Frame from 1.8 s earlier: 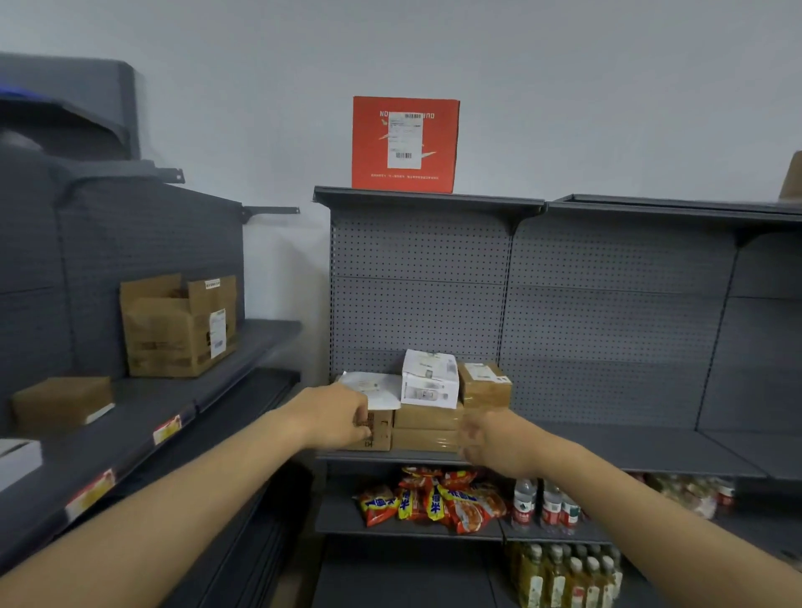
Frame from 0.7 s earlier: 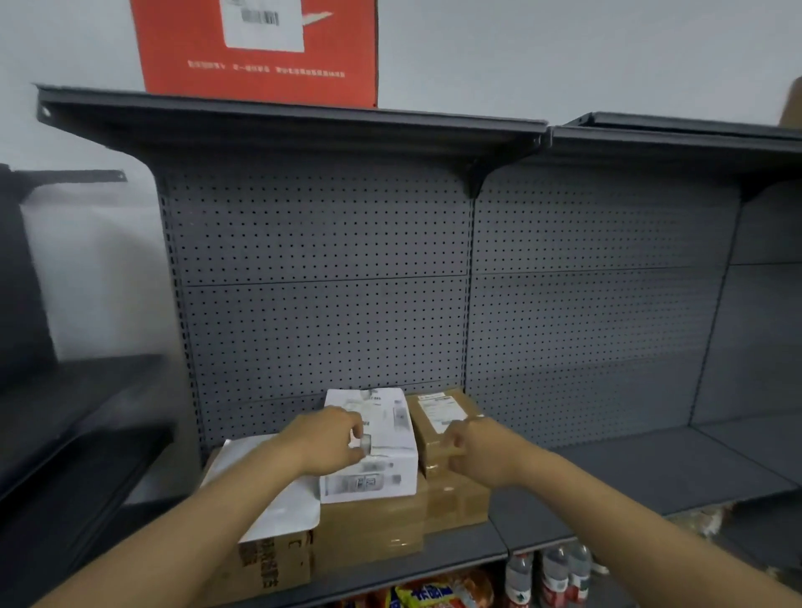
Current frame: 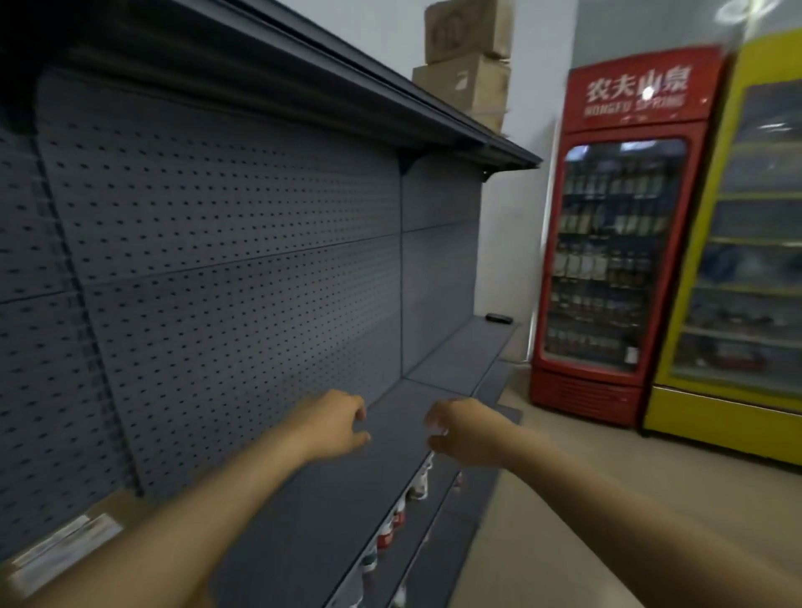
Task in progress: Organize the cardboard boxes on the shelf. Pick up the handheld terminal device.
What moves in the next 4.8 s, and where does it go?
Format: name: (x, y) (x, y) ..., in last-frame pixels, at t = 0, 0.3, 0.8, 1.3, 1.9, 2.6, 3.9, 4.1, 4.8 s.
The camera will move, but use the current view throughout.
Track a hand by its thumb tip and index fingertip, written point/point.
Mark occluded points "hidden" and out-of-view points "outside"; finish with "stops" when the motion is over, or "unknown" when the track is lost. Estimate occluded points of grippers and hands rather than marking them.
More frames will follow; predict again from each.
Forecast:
left hand: (373, 432)/(364, 414) (478, 372)/(469, 362) (513, 328)/(508, 322) (539, 302)/(536, 300) (538, 295)/(534, 294) (534, 283)/(529, 283) (499, 301)/(490, 300) (498, 305)/(490, 307) (497, 314)/(486, 316)
right hand: (427, 438)/(426, 418) (519, 387)/(520, 381) (541, 340)/(542, 333) (552, 312)/(554, 309) (556, 298)/(556, 296) (548, 286)/(547, 285) (509, 305)/(507, 305) (506, 312)/(504, 311) (501, 319)/(501, 316)

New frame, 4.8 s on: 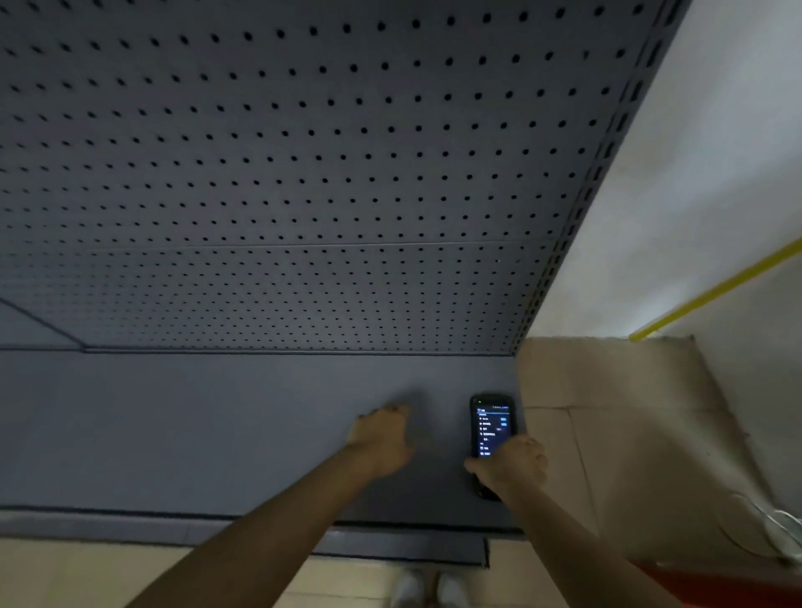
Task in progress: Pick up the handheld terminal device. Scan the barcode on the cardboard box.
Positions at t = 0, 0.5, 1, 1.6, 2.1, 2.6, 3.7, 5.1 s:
black handheld barcode terminal: (494, 441) (413, 409) (126, 473) outside outside outside outside outside
left hand: (414, 441)/(402, 407) (330, 417)/(315, 385) (12, 544)/outside outside outside outside outside outside
right hand: (466, 459)/(523, 445) (391, 444)/(430, 404) (93, 530)/(147, 456) outside outside outside outside outside

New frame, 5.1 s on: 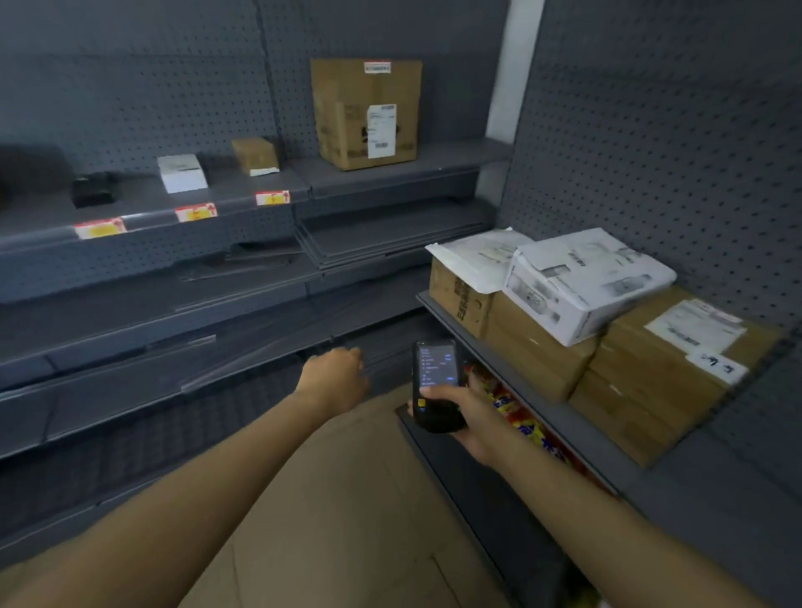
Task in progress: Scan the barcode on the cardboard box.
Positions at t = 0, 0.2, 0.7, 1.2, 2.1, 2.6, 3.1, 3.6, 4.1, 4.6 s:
black handheld barcode terminal: (439, 384) (484, 362) (623, 354) (703, 360) (728, 381) (730, 387) (742, 372) (721, 327) (690, 322) (696, 322)
brown cardboard box with three white labels: (687, 347) (687, 347) (687, 347) (687, 347) (687, 347) (687, 347) (689, 340) (744, 286) (765, 291) (750, 296)
left hand: (362, 370)/(358, 363) (400, 353)/(395, 347) (543, 327)/(534, 321) (627, 317)/(625, 309) (646, 357)/(668, 319) (641, 362)/(669, 313) (653, 358)/(664, 302) (657, 321)/(689, 257) (680, 314)/(688, 255) (661, 332)/(680, 262)
right hand: (416, 394)/(433, 374) (462, 365)/(482, 356) (605, 342)/(612, 347) (686, 345)/(704, 352) (715, 365)/(739, 376) (717, 373)/(740, 383) (715, 362)/(754, 362) (677, 328)/(729, 311) (651, 325)/(695, 297) (656, 317)/(689, 296)

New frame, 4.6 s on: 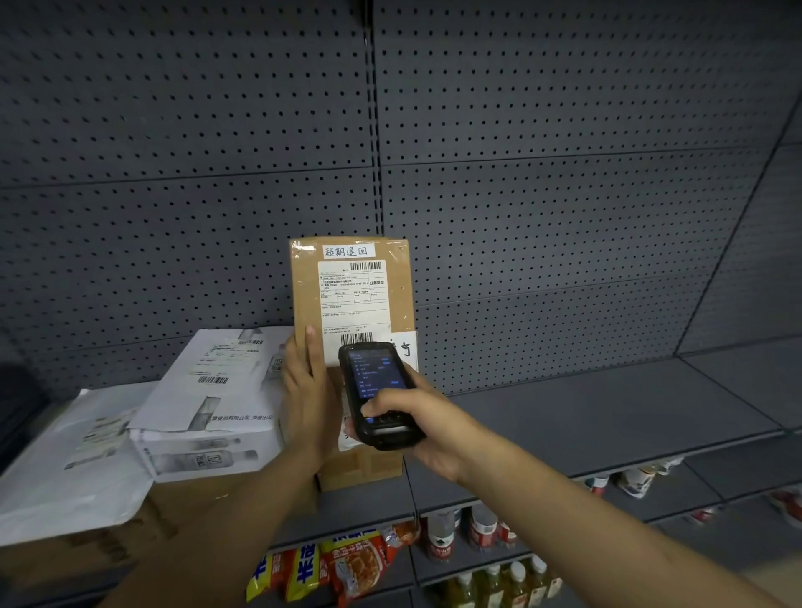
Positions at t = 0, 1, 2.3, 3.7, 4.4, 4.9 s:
black handheld barcode terminal: (381, 394) (360, 393) (416, 389) (509, 378) (447, 376) (389, 398)
brown cardboard box with three white labels: (353, 316) (348, 323) (410, 327) (459, 396) (480, 398) (480, 398)
left hand: (341, 391)/(307, 333) (332, 387)/(298, 336) (386, 389)/(366, 339) (475, 423)/(443, 387) (421, 415)/(398, 377) (344, 449)/(338, 403)
right hand: (360, 421)/(353, 371) (340, 419)/(333, 372) (391, 421)/(415, 352) (496, 395)/(502, 357) (435, 394)/(437, 366) (371, 415)/(381, 393)

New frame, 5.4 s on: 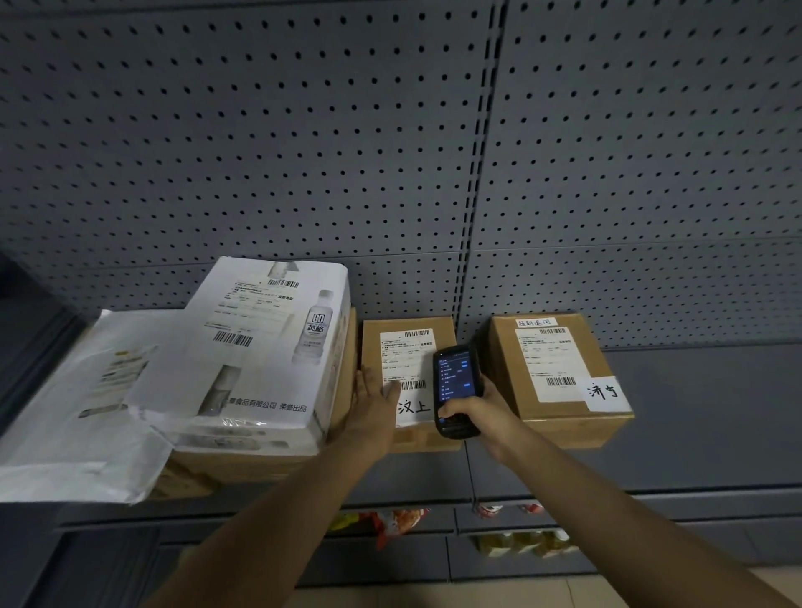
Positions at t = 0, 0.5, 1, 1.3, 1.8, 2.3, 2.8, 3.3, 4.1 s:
black handheld barcode terminal: (457, 390) (470, 395) (509, 400) (534, 409) (554, 405) (593, 451) outside outside outside
brown cardboard box with two white labels: (410, 380) (415, 380) (446, 389) (467, 387) (472, 384) (461, 353) (473, 364) (466, 339) (462, 357)
left hand: (373, 423)/(396, 370) (396, 427)/(405, 375) (440, 430)/(423, 377) (458, 437)/(441, 374) (455, 451)/(435, 370) (430, 460)/(415, 376) (433, 508)/(418, 430) (399, 517)/(420, 455) (390, 525)/(403, 467)
right hand: (433, 416)/(452, 373) (451, 422)/(465, 380) (488, 428)/(504, 388) (509, 436)/(528, 395) (524, 437)/(545, 385) (559, 515)/(586, 386) outside/(610, 538) outside outside

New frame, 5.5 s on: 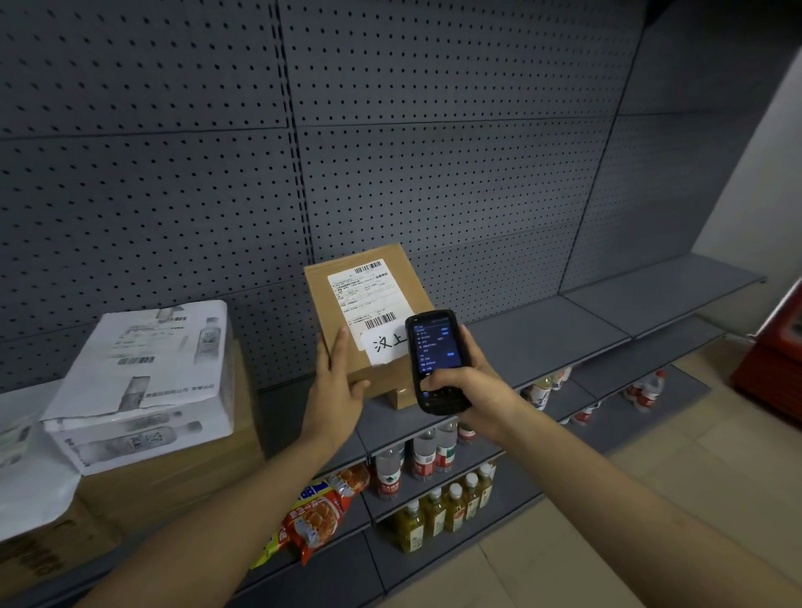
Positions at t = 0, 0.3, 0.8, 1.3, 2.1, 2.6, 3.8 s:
black handheld barcode terminal: (440, 361) (467, 321) (469, 310) (459, 310) (356, 303) (242, 333) (236, 346)
brown cardboard box with two white labels: (373, 318) (405, 307) (414, 305) (409, 305) (417, 307) stops
white carton with bottle picture: (148, 380) (148, 380) (148, 380) (148, 380) (148, 380) (148, 380) (184, 371)
left hand: (365, 379)/(342, 324) (406, 350)/(383, 303) (417, 334)/(399, 294) (416, 334)/(396, 297) (327, 334)/(316, 304) (158, 357)/(143, 338) (136, 419)/(88, 371)
right hand: (425, 389)/(429, 323) (454, 343)/(456, 296) (458, 325)/(457, 292) (451, 327)/(450, 292) (345, 328)/(353, 287) (225, 355)/(228, 317) (217, 366)/(219, 334)

